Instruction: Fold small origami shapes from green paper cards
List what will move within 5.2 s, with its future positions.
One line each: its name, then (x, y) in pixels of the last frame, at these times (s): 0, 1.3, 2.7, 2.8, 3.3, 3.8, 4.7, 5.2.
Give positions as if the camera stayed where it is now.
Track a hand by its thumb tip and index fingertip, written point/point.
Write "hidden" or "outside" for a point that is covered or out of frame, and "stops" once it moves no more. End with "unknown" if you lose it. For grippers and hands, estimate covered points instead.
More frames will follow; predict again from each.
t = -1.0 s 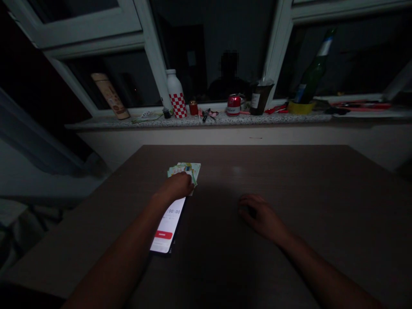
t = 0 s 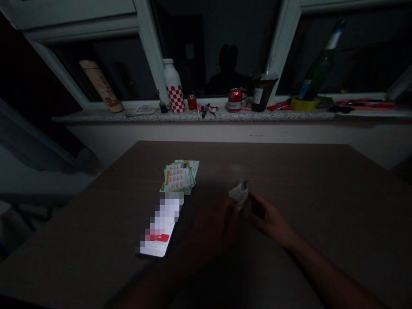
green printed paper card: (239, 195) (242, 219) (243, 221) (244, 222) (243, 224) (238, 225) (239, 228) (240, 210)
left hand: (238, 212)/(240, 208) (229, 211)/(222, 210) (230, 213)/(225, 213) (230, 213)/(225, 213) (229, 214)/(226, 213) (225, 215)/(227, 216) (227, 219)/(230, 217) (226, 206)/(221, 203)
right hand: (243, 214)/(240, 190) (243, 214)/(241, 198) (246, 218)/(245, 198) (246, 218)/(245, 198) (249, 217)/(247, 198) (248, 223)/(243, 214) (255, 241)/(245, 203) (253, 213)/(251, 210)

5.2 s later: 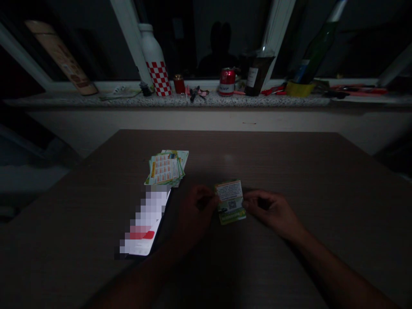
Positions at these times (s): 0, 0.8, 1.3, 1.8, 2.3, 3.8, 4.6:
green printed paper card: (230, 202) (235, 204) (236, 208) (235, 208) (232, 206) (236, 207) (231, 196)
left hand: (216, 198)/(212, 195) (232, 224)/(235, 226) (229, 209)/(229, 206) (231, 208)/(227, 209) (222, 200)/(220, 204) (220, 207)/(220, 209) (213, 197)/(214, 196)
right hand: (244, 203)/(242, 200) (245, 202)/(244, 186) (243, 214)/(234, 200) (240, 213)/(236, 211) (240, 213)/(236, 212) (251, 205)/(254, 211) (253, 200)/(250, 199)

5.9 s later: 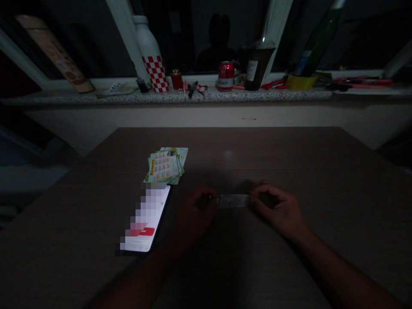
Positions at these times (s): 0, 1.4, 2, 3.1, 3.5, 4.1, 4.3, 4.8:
green printed paper card: (234, 201) (240, 215) (239, 214) (238, 208) (238, 211) (239, 198) (238, 206) (239, 215)
left hand: (216, 199)/(216, 196) (234, 216)/(236, 215) (233, 215)/(235, 216) (226, 212)/(227, 211) (230, 217)/(233, 216) (210, 207)/(212, 206) (219, 210)/(221, 208) (227, 217)/(230, 216)
right hand: (250, 198)/(251, 199) (247, 214)/(247, 216) (246, 216)/(247, 220) (249, 213)/(248, 209) (246, 216)/(245, 219) (259, 207)/(260, 212) (254, 210)/(256, 215) (248, 220)/(250, 224)

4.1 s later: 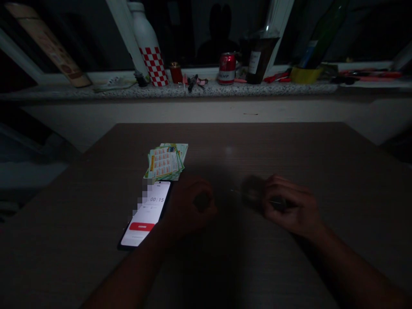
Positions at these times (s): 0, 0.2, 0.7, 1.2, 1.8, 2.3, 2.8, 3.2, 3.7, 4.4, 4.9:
green printed paper card: (241, 193) (240, 201) (241, 210) (243, 211) (244, 202) (239, 206) (236, 219) (235, 214) (238, 215) (237, 210) (237, 211)
left hand: (211, 202)/(213, 201) (220, 205)/(223, 203) (229, 213)/(231, 211) (223, 212)/(225, 211) (229, 197)/(227, 185) (220, 191)/(221, 191) (225, 196)/(227, 197) (230, 203)/(231, 205) (237, 209)/(239, 207) (233, 205)/(235, 201) (234, 205)/(235, 204)
right hand: (261, 202)/(263, 207) (256, 206)/(259, 210) (250, 215)/(252, 219) (255, 213)/(256, 217) (255, 191)/(258, 197) (258, 192)/(252, 188) (253, 226)/(244, 209) (244, 215)/(250, 214) (241, 213)/(246, 204) (245, 208)/(241, 204) (245, 209)/(242, 205)

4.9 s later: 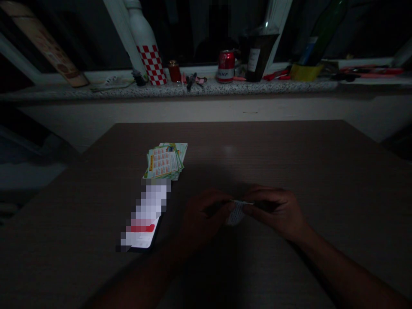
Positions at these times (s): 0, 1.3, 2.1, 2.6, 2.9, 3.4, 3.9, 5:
left hand: (233, 205)/(234, 204) (232, 208)/(238, 207) (227, 207)/(233, 203) (226, 202)/(230, 203) (226, 198)/(228, 198) (222, 194)/(224, 196) (225, 194)/(226, 196) (235, 210)/(238, 205)

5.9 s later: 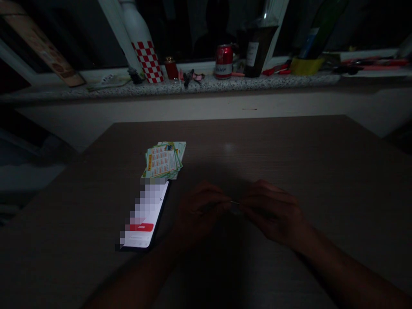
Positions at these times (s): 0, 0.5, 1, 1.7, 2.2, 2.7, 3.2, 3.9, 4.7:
green printed paper card: (234, 206) (233, 208) (231, 203) (229, 204) (229, 204) (228, 202) (231, 201) (228, 189) (215, 201)
left hand: (230, 205)/(232, 206) (227, 202)/(229, 205) (224, 199)/(226, 201) (223, 196)/(225, 200) (223, 195)/(224, 199) (222, 194)/(223, 197) (223, 197)/(223, 195) (235, 214)/(237, 201) (231, 209)/(232, 211)
right hand: (243, 211)/(238, 210) (243, 209)/(238, 208) (245, 206)/(240, 207) (244, 206)/(242, 208) (244, 206)/(240, 206) (244, 206)/(242, 208) (248, 200)/(245, 200) (240, 204)/(233, 202) (240, 213)/(237, 211)

